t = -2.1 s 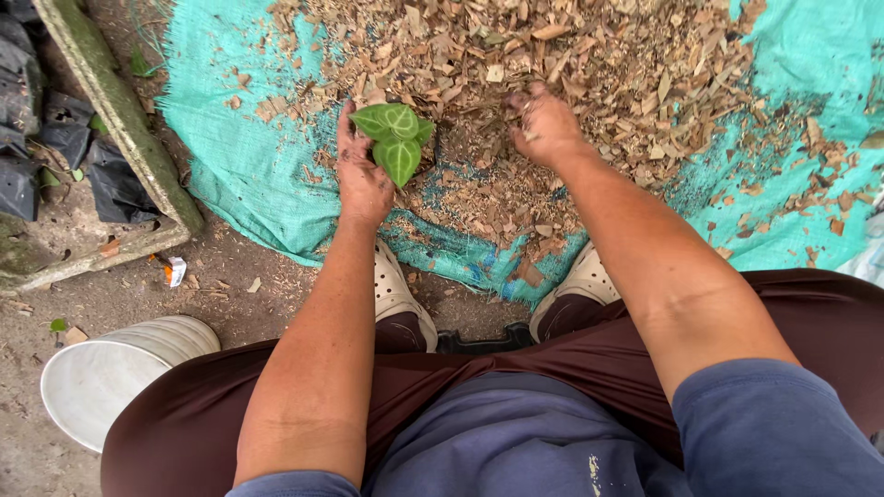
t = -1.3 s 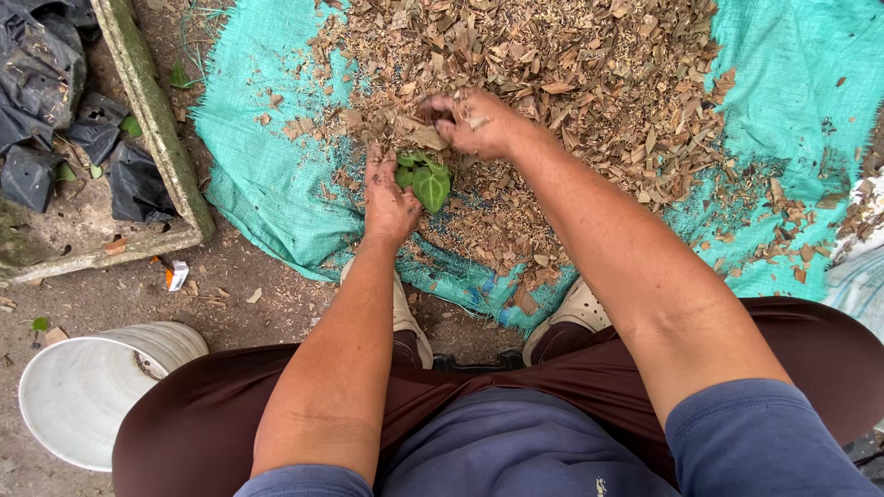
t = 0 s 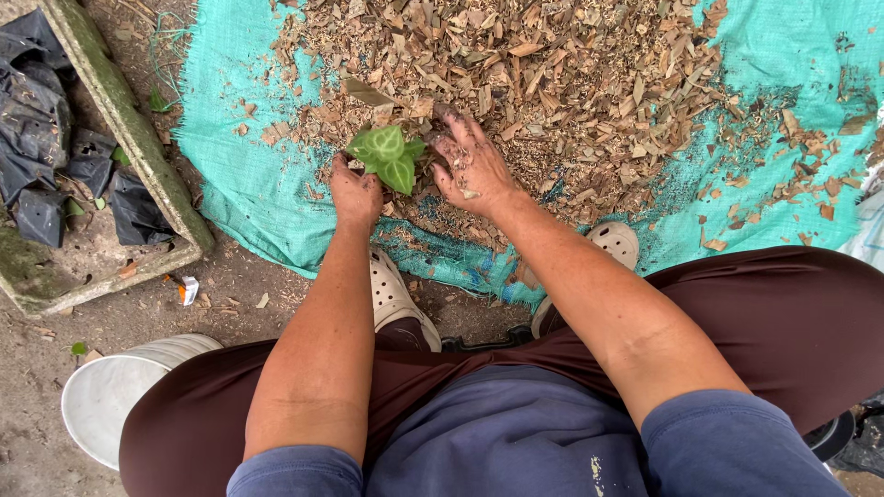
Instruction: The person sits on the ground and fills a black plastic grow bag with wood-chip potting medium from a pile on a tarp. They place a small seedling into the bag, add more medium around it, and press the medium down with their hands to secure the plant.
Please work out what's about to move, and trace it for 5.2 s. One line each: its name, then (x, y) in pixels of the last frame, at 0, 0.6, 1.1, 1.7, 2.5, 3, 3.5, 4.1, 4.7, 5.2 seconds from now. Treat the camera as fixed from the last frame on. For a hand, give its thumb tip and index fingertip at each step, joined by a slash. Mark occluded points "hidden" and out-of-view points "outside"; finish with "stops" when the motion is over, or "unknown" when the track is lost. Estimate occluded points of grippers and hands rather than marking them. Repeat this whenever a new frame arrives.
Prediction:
green-leaved seedling: (387, 155) (392, 156) (388, 157) (388, 162) (400, 170) (388, 166) (392, 162) stops
left hand: (369, 177)/(348, 151) (357, 162)/(349, 159) (393, 202)/(392, 177) (386, 191)/(378, 165) (381, 157)/(381, 137) (377, 148)/(373, 126) (343, 115)/(361, 104) (363, 160)/(385, 159) (370, 171)/(366, 157) (385, 166)/(369, 143)
right hand: (439, 174)/(434, 144) (439, 182)/(430, 168) (434, 185)/(421, 163) (435, 177)/(427, 145) (408, 189)/(435, 145) (517, 178)/(560, 149) (499, 173)/(506, 153) (433, 174)/(429, 153) (621, 159)/(651, 172) (550, 152)/(568, 125)

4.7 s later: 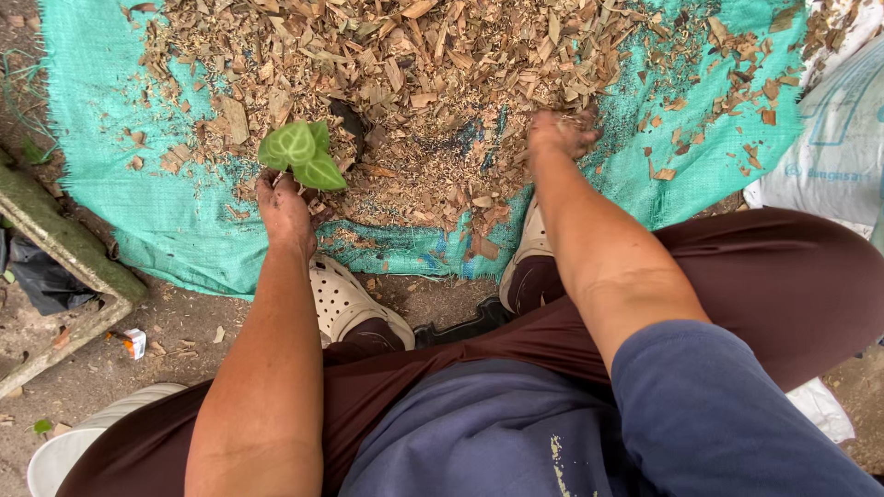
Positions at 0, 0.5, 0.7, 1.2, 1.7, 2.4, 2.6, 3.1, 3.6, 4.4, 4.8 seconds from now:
green-leaved seedling: (301, 152) (305, 151) (308, 129) (312, 129) (310, 138) (327, 116) (331, 120) (334, 122) (339, 124) (337, 129) (345, 135)
black plastic grow bag: (326, 149) (326, 146) (326, 137) (331, 152) (332, 153) (337, 145) (341, 147) (345, 142) (346, 148) (342, 132) (344, 132)
left hand: (290, 169)/(283, 155) (302, 161)/(282, 139) (305, 144)/(274, 119) (310, 152)/(285, 128) (298, 158)/(279, 129) (307, 151)/(300, 141) (312, 152)/(299, 141) (324, 149)/(294, 125) (321, 148)/(306, 141) (307, 125)/(310, 106) (313, 107)/(319, 87)
right hand: (550, 100)/(584, 106) (477, 108)/(488, 74) (418, 130)/(421, 105) (375, 146)/(373, 107) (370, 149)/(361, 113) (376, 165)/(365, 115) (376, 151)/(365, 114) (377, 124)/(360, 82) (370, 167)/(365, 135) (377, 124)/(330, 73) (368, 147)/(354, 98)

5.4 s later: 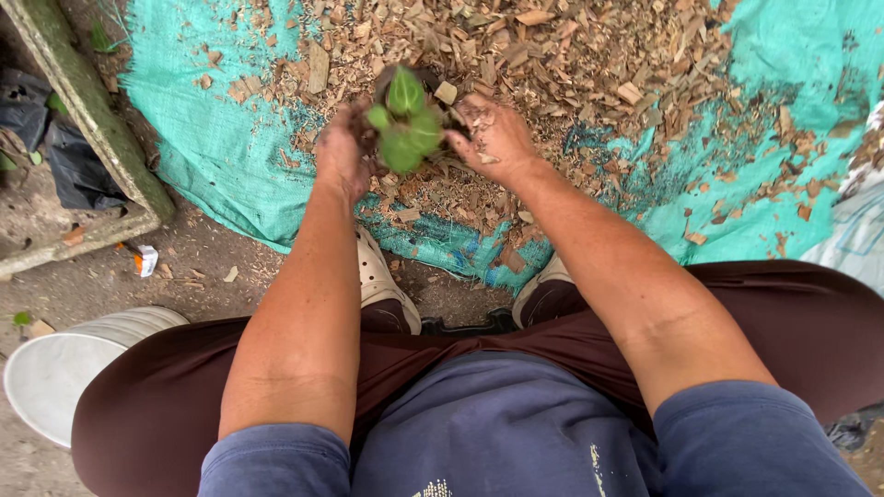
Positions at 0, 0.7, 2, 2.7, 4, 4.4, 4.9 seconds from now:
green-leaved seedling: (405, 121) (369, 122) (373, 118) (379, 108) (384, 113) stops
left hand: (342, 109)/(370, 105) (379, 143)/(368, 136) (401, 114)/(381, 104) (406, 125)/(393, 118) (412, 136)/(404, 129) (409, 140)/(390, 126) (387, 162)/(377, 135)
right hand: (458, 138)/(462, 109) (436, 166)/(422, 147) (500, 132)/(499, 106) (433, 133)/(428, 97) (471, 139)/(437, 116) (462, 142)/(445, 135) (448, 148)/(426, 135)

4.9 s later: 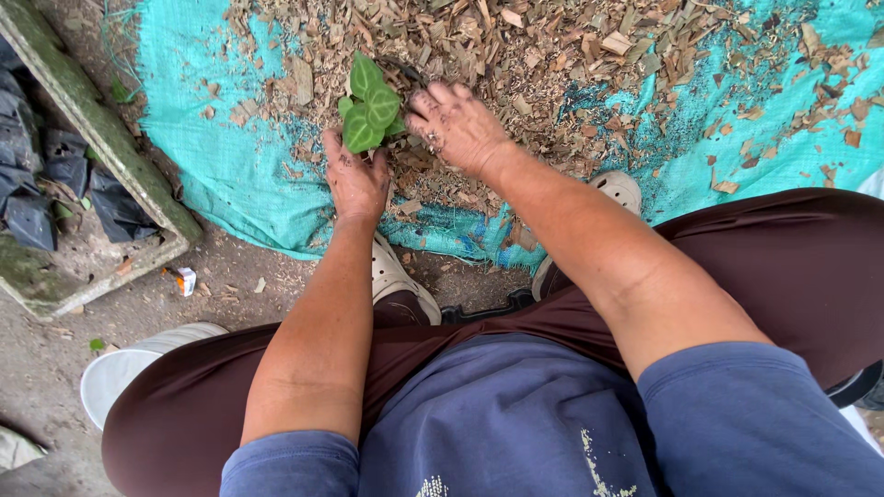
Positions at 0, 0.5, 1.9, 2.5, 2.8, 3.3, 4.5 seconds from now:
green-leaved seedling: (369, 106) (376, 103) (391, 108) (406, 113) (426, 72) (421, 98) (401, 98)
black plastic grow bag: (392, 110) (395, 108) (400, 109) (411, 108) (427, 108) (426, 108) (420, 122)
left hand: (380, 153)/(365, 127) (393, 148)/(387, 135) (392, 156)/(392, 143) (410, 160)/(410, 150) (405, 149)/(406, 119) (398, 139)/(401, 123) (408, 161)/(411, 147)
right hand: (439, 129)/(415, 120) (443, 126)/(424, 110) (450, 134)/(431, 110) (455, 131)/(438, 106) (484, 95)/(466, 80) (474, 117)/(461, 100) (458, 121)/(442, 106)

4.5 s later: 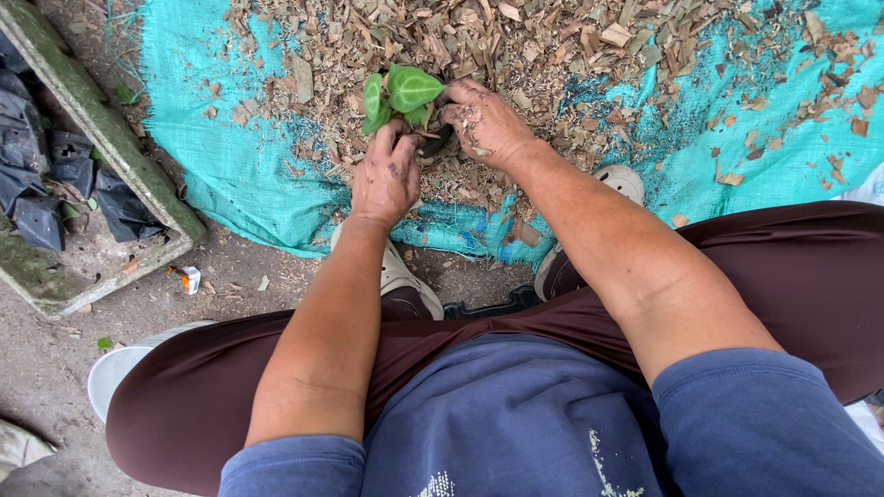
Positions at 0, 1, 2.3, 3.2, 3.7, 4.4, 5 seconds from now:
green-leaved seedling: (401, 95) (415, 99) (420, 90) (416, 92) (407, 70) (371, 93) (395, 106)
black plastic grow bag: (420, 119) (416, 113) (417, 114) (419, 116) (408, 114) (394, 132) (401, 130)
left hand: (408, 158)/(411, 144) (387, 117)/(373, 109) (400, 145)/(400, 130) (406, 150)/(406, 137) (422, 148)/(425, 140) (389, 172)/(377, 135) (391, 168)/(390, 154)
right hand: (458, 117)/(442, 102) (456, 143)/(452, 111) (454, 144)/(445, 128) (464, 126)/(458, 119) (446, 113)/(440, 92) (432, 158)/(423, 115) (441, 159)/(425, 146)

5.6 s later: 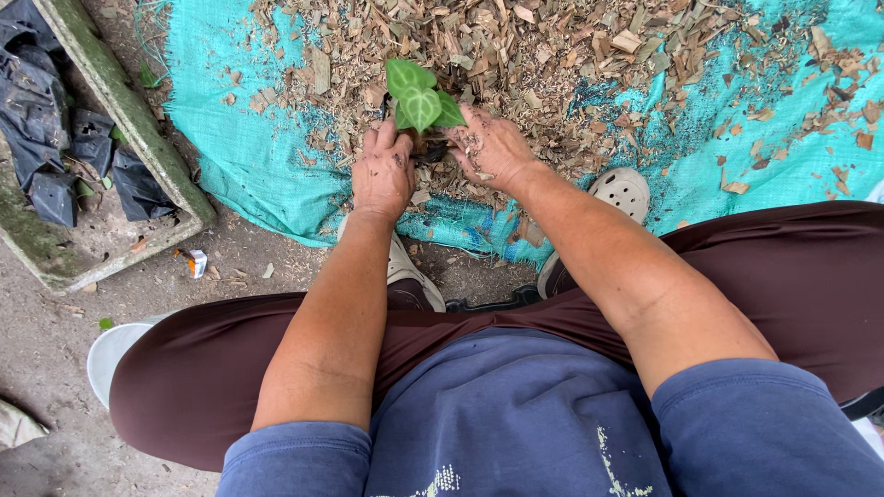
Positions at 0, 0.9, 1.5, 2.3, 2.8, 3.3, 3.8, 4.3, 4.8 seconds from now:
green-leaved seedling: (418, 97) (416, 107) (410, 103) (406, 100) (402, 83) (396, 114) (385, 122) (393, 109) (399, 84)
left hand: (409, 163)/(409, 143) (409, 163)/(412, 153) (405, 164)/(405, 146) (383, 148)/(372, 126) (357, 121)/(374, 121) (347, 130)/(373, 124) (370, 146)/(371, 124) (401, 142)/(377, 103) (402, 116)/(376, 100)
right hand: (459, 151)/(452, 120) (463, 156)/(450, 138) (455, 154)/(448, 121) (481, 137)/(468, 101) (460, 150)/(459, 103) (494, 122)/(481, 82) (529, 54)/outside (511, 112)/(512, 82) (451, 102)/(463, 71)

